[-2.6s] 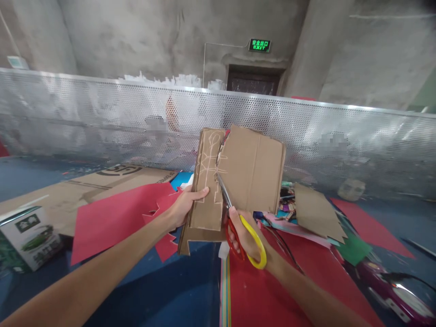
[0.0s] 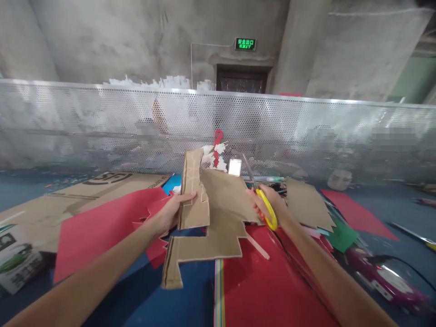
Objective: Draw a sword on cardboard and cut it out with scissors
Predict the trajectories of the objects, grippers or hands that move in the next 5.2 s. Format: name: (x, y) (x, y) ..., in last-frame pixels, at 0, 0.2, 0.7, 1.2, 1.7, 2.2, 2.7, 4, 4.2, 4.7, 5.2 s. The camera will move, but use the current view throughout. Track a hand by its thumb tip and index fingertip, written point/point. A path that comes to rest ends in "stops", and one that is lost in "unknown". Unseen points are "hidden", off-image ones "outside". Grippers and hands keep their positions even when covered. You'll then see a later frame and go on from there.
scissors with yellow and red handles: (259, 194) (269, 193) (268, 193) (267, 196) (253, 204) (252, 200) (252, 198) (250, 214) (250, 217) stops
cardboard strip with sword drawing: (193, 190) (191, 189) (199, 200) (166, 200) (131, 236) (165, 226) (194, 221) (205, 197) (207, 200) (203, 195) (204, 195)
large notched cardboard sheet: (225, 209) (224, 213) (229, 230) (215, 206) (210, 212) (214, 207) (208, 219) stops
left hand: (198, 195)/(202, 194) (196, 195)/(198, 192) (205, 204)/(205, 201) (176, 205)/(176, 202) (158, 226)/(159, 217) (187, 230)/(189, 220) (202, 222)/(206, 216) (199, 198)/(199, 192) (205, 209)/(205, 192) (206, 206)/(203, 186) (207, 207)/(205, 187)
right hand: (244, 192)/(250, 197) (256, 193)/(263, 196) (255, 196)/(263, 196) (257, 192)/(261, 199) (245, 207)/(249, 208) (239, 205)/(246, 199) (239, 206)/(246, 196) (249, 223)/(244, 222) (247, 226)/(241, 224) (251, 226)/(247, 225) (246, 227)/(239, 224)

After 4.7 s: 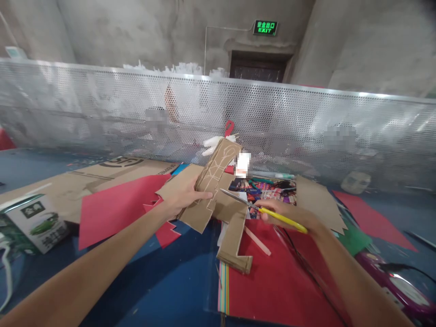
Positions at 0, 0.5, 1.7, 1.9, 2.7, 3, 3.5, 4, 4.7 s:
scissors with yellow and red handles: (258, 209) (255, 210) (253, 209) (247, 210) (239, 204) (249, 189) (240, 187) (241, 186) (245, 186)
cardboard strip with sword drawing: (212, 183) (212, 184) (212, 180) (207, 177) (194, 167) (195, 168) (209, 174) (211, 175) (220, 173)
right hand: (258, 218)/(254, 217) (253, 218)/(246, 215) (250, 219)/(246, 217) (241, 215)/(248, 216) (235, 206)/(239, 209) (233, 192)/(241, 196) (223, 192)/(232, 186) (222, 192)/(233, 186) (225, 194)/(235, 186)

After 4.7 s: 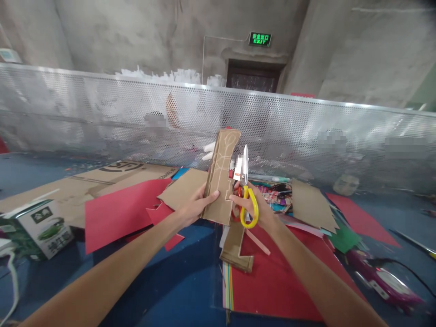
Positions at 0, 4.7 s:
scissors with yellow and red handles: (246, 190) (240, 212)
cardboard strip with sword drawing: (221, 177) (206, 170)
left hand: (221, 192)/(221, 183) (203, 181)/(203, 176)
right hand: (228, 197)/(236, 189) (237, 196)/(234, 225)

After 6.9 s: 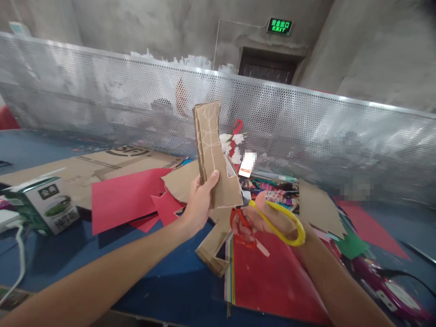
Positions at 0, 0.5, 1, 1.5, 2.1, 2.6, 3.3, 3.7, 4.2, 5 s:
scissors with yellow and red handles: (253, 211) (246, 210) (246, 209) (241, 213) (242, 215) (242, 216) (242, 216) (241, 216) (251, 209) (262, 202)
cardboard strip with sword drawing: (213, 157) (207, 159) (211, 160) (208, 159) (212, 167) (209, 168) (213, 171) (212, 170) (213, 168) (216, 162)
left hand: (221, 171)/(222, 169) (214, 172)/(214, 170) (218, 170)/(220, 173) (215, 170)/(218, 175) (221, 175)/(224, 178) (219, 176)/(222, 178) (223, 179)/(224, 182) (222, 178)/(223, 181) (223, 176)/(224, 179) (216, 177)/(214, 168)
right hand: (254, 196)/(240, 229) (240, 194)/(237, 226) (240, 195)/(237, 221) (237, 198)/(225, 222) (232, 200)/(240, 230) (235, 197)/(241, 233) (236, 201)/(243, 234) (232, 201)/(230, 224) unknown

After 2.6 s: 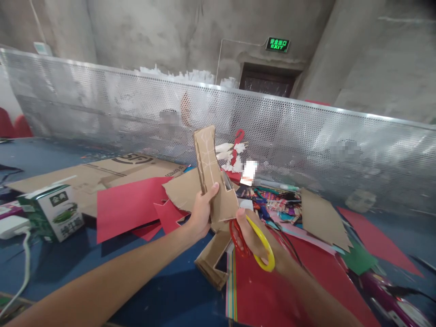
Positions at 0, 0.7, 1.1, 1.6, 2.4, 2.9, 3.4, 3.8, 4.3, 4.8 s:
scissors with yellow and red handles: (243, 224) (244, 225) (243, 224) (252, 218) (264, 211) (257, 214) (255, 215) stops
cardboard strip with sword drawing: (212, 176) (215, 179) (214, 178) (215, 177) (218, 170) (222, 175) (222, 176) (221, 176) (220, 175) (221, 172)
left hand: (221, 184)/(224, 186) (224, 187)/(226, 190) (224, 187)/(225, 189) (225, 185)/(226, 187) (218, 185)/(217, 177) (218, 189)/(217, 180) (217, 190)/(218, 181) (217, 190)/(217, 181) (217, 188)/(216, 173) (217, 189)/(217, 176)
right hand: (236, 206)/(242, 242) (238, 209)/(245, 243) (234, 209)/(232, 233) unknown

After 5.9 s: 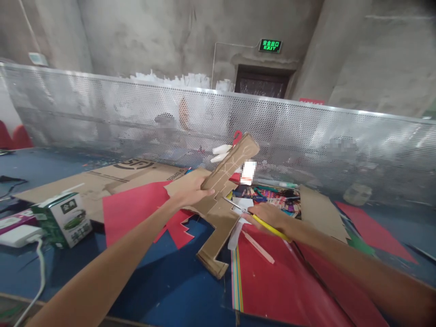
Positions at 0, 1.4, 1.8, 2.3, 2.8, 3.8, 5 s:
scissors with yellow and red handles: (251, 214) (254, 189) (256, 196) (260, 194) (251, 211) (250, 213) (246, 221)
cardboard strip with sword drawing: (225, 173) (231, 180) (213, 165) (219, 174) (211, 181) (214, 185) (212, 184)
left hand: (216, 190)/(216, 182) (233, 197)/(231, 192) (215, 181)/(212, 175) (224, 187)/(222, 183) (218, 182)/(220, 182) (221, 185)/(222, 183) (221, 187)/(222, 185)
right hand: (243, 217)/(253, 222) (238, 198)/(246, 192) (245, 208)/(250, 199) (248, 203)/(253, 198) (246, 210)/(242, 217) (237, 221)/(237, 215) (232, 214)/(235, 224)

